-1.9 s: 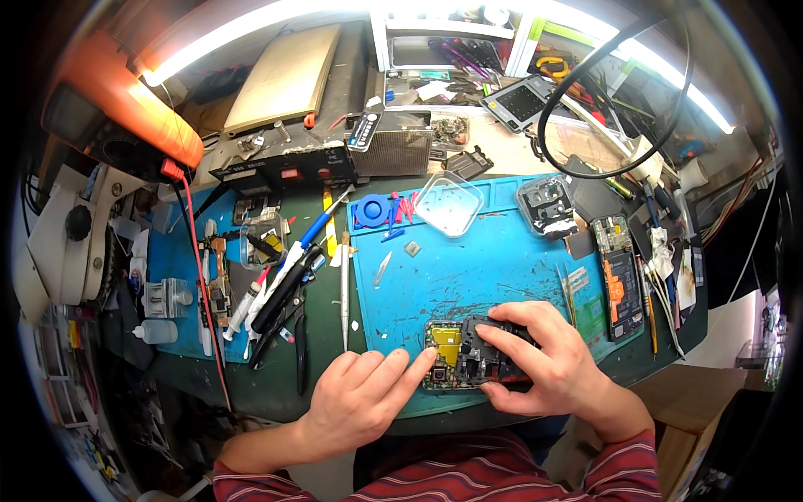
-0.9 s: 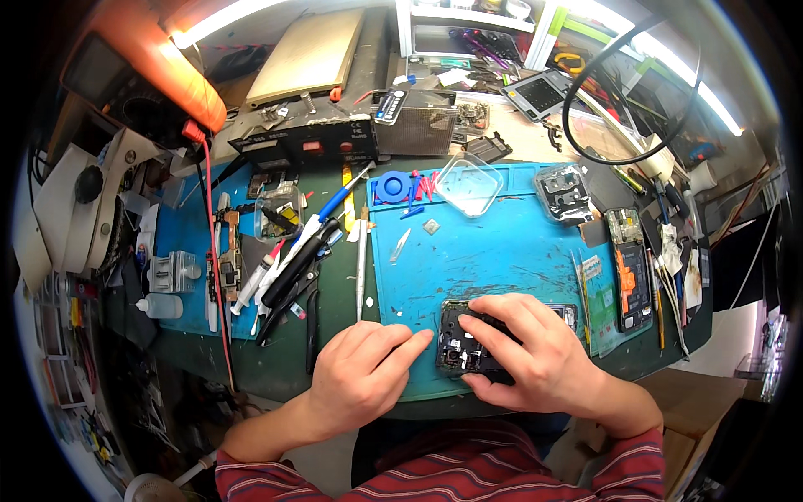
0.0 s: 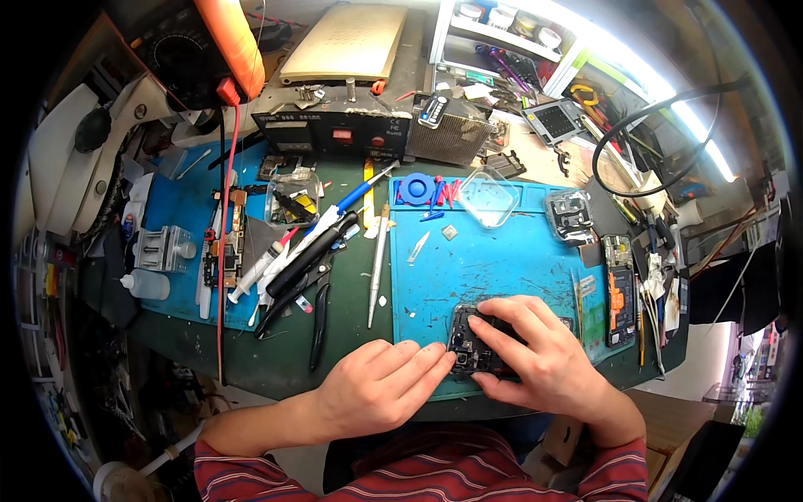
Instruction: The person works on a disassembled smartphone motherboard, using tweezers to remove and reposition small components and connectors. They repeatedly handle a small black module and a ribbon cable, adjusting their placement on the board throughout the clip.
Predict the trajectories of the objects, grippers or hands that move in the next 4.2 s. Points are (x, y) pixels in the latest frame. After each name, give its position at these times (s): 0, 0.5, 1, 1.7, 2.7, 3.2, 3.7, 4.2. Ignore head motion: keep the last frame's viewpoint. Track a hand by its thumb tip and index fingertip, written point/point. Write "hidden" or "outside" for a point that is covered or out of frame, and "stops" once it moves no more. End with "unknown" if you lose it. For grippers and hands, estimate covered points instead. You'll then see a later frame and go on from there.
left hand: (419, 377)/(447, 354) (421, 378)/(443, 354) (422, 369)/(448, 346) (443, 382)/(450, 320) (440, 384)/(449, 331) (436, 384)/(453, 326) (430, 373)/(455, 323) (430, 372)/(465, 329)
right hand: (484, 376)/(478, 323) (484, 379)/(478, 325) (480, 378)/(477, 323) (479, 382)/(485, 326) (468, 398)/(481, 333) (466, 397)/(478, 327) (494, 399)/(473, 380) (491, 402)/(468, 377)

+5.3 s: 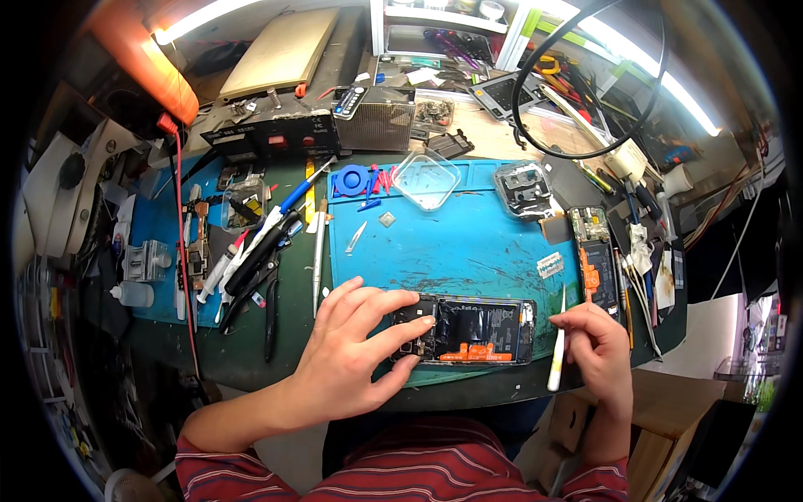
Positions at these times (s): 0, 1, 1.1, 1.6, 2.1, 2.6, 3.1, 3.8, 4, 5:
metal tweezers: (560, 341) (499, 371) (499, 371) (498, 372) (501, 374) (499, 380) (491, 384) stops
left hand: (402, 362)/(427, 327) (407, 366)/(433, 330) (407, 366)/(434, 330) (407, 367)/(433, 330) (406, 366)/(433, 329) (398, 370)/(432, 327) (396, 375)/(432, 327) (393, 374)/(425, 327) (379, 378)/(405, 355) (375, 382)/(408, 363)
right hand: (570, 333)/(554, 319) (474, 380)/(473, 364) (473, 379)/(472, 364) (470, 380)/(470, 364) (473, 380)/(471, 367) (468, 391)/(468, 375) (458, 394)/(456, 376) stops

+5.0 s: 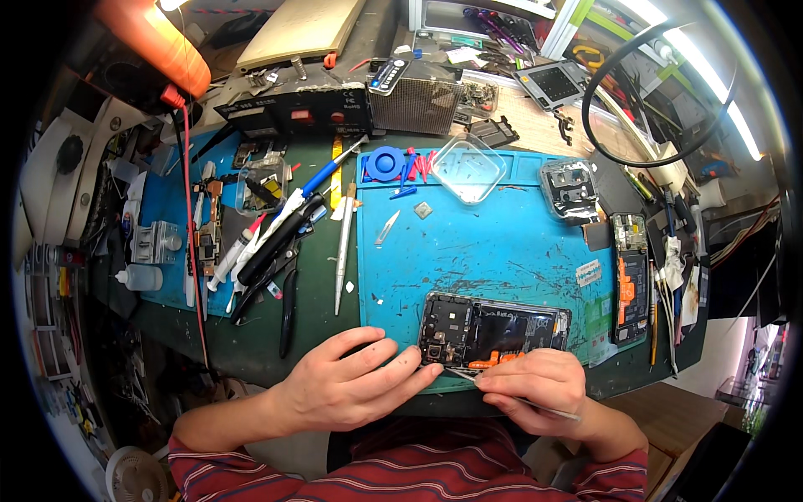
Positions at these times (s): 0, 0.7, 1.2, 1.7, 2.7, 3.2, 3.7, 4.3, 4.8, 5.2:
metal tweezers: (512, 395) (512, 395) (511, 397) (511, 398) (509, 395) (514, 392) (516, 391) (493, 399) stops
left hand: (395, 383)/(432, 366) (393, 382)/(426, 366) (394, 381)/(427, 371) (395, 383)/(432, 367) (396, 384)/(427, 364) (393, 380)/(416, 358) (394, 380)/(417, 359) stops
right hand: (482, 398)/(482, 386) (482, 399)/(482, 387) (480, 404)/(478, 390) (478, 403)/(476, 389) (478, 400)/(476, 386) (480, 397)/(480, 385) (484, 395)/(484, 383) (455, 401)/(453, 384) (454, 395)/(450, 382) (457, 394)/(453, 379)

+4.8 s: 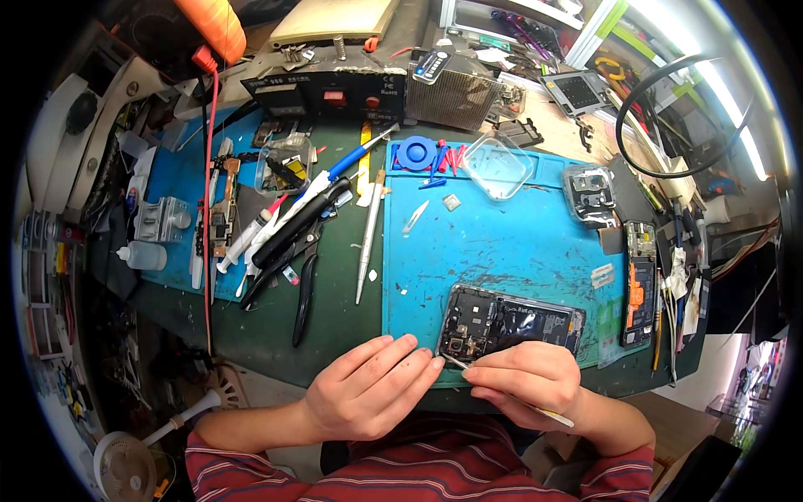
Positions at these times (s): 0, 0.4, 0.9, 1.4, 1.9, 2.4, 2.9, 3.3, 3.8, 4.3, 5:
metal tweezers: (506, 390) (507, 390) (545, 332) (548, 333) (543, 381) (529, 391) (539, 382) (614, 346) (595, 324) stops
left hand: (411, 383)/(431, 360) (413, 383)/(434, 359) (446, 367)/(468, 306) (441, 348)/(472, 304) (434, 386)/(461, 348) (414, 385)/(449, 361) (416, 381)/(446, 357) (401, 368)/(435, 355) (331, 290)/(339, 285) (414, 167)/(434, 128) (450, 194)/(450, 175)
right hand: (470, 391)/(468, 377) (472, 389)/(471, 374) (510, 330)/(509, 314) (510, 330)/(511, 316) (509, 378)/(513, 364) (491, 393)/(489, 376) (503, 386)/(504, 371) (599, 334)/(605, 319) (679, 305)/(684, 279) (659, 285)/(663, 285) (660, 309)/(665, 294)

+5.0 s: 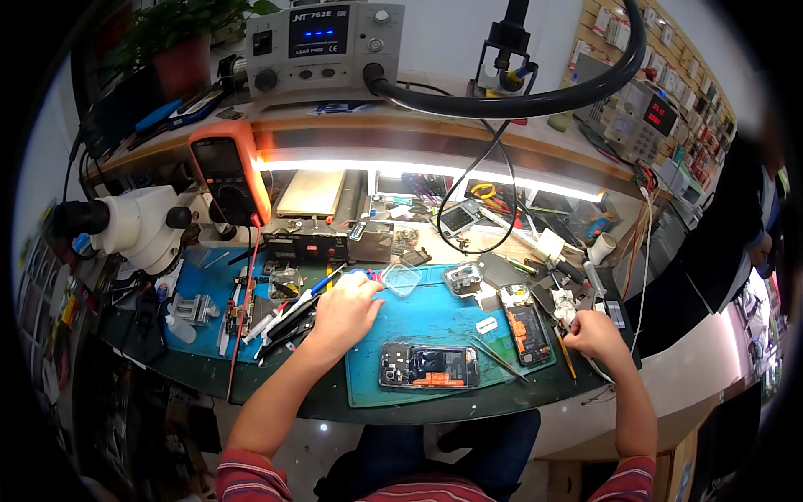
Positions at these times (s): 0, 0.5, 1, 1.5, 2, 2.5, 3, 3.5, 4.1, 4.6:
small clear plastic container: (400, 279) (401, 282) (410, 304) (399, 323) (397, 331) (403, 280) stops
precision screwdriver: (571, 329) (460, 280) (437, 288) (429, 314) (428, 329) (438, 283) (472, 280) (443, 307) (423, 323) (417, 340)
left hand: (380, 300)/(379, 289) (386, 302)/(392, 291) (385, 316)/(394, 309) (359, 308)/(359, 303) (359, 317)/(359, 312) (377, 340)/(377, 330) (375, 326)/(371, 323) (387, 337)/(390, 319) (390, 342)/(396, 325) (387, 369)/(401, 349)
right hand: (570, 339)/(573, 328) (464, 288)/(453, 278) (419, 295)/(419, 289) (413, 323)/(412, 312) (413, 333)/(411, 321) (418, 283)/(420, 272) (462, 266)/(446, 277) (433, 310)/(449, 274) (415, 330)/(416, 296) (417, 349)/(413, 318)

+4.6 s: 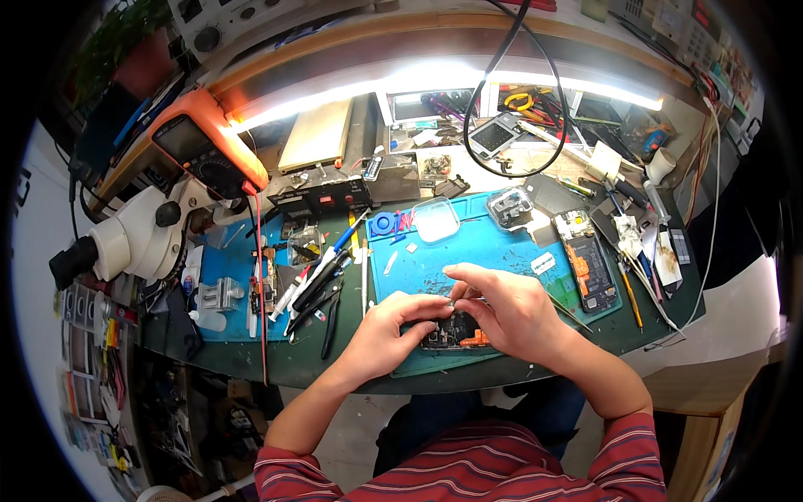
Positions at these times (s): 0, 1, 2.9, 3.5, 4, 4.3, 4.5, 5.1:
precision screwdriver: (459, 294) (451, 281) (450, 280) (432, 276) stops
left hand: (431, 326)/(445, 300) (421, 283)/(419, 275) (422, 301)/(422, 282) (419, 307)/(425, 282) (411, 302)/(415, 279) (418, 289)/(416, 278) (427, 288)/(422, 280) (421, 291)/(427, 277)
right hand: (461, 304)/(450, 269) (461, 307)/(442, 261) (457, 281)/(446, 232) (437, 286)/(423, 253) (437, 290)/(413, 264) (439, 281)/(416, 239) (432, 283)/(409, 238) (427, 282)/(400, 238)

